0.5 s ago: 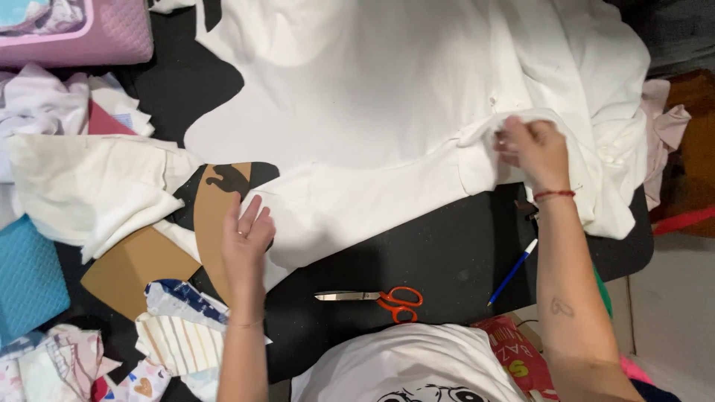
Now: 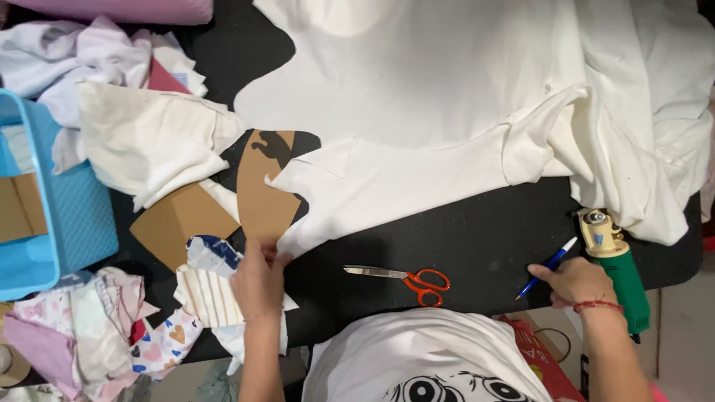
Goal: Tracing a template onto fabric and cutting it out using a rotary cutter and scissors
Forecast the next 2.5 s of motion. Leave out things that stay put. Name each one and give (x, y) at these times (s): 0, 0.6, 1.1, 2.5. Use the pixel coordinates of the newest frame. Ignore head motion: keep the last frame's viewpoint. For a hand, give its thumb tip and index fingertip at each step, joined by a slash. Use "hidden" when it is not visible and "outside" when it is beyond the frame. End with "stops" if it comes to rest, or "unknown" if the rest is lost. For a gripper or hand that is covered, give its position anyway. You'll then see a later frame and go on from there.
blue pen with white cap: (546, 268) (545, 262) (515, 237) (447, 149)
curved cardboard template with black marking: (266, 188) (266, 188) (238, 185) (395, 191)
left hand: (285, 256)/(270, 252) (371, 220)/(352, 185) (241, 212)/(214, 202) (363, 199)/(361, 177)
right hand: (530, 264)/(552, 297) (530, 269)/(535, 282) (500, 248)/(495, 247) (442, 159)/(435, 145)

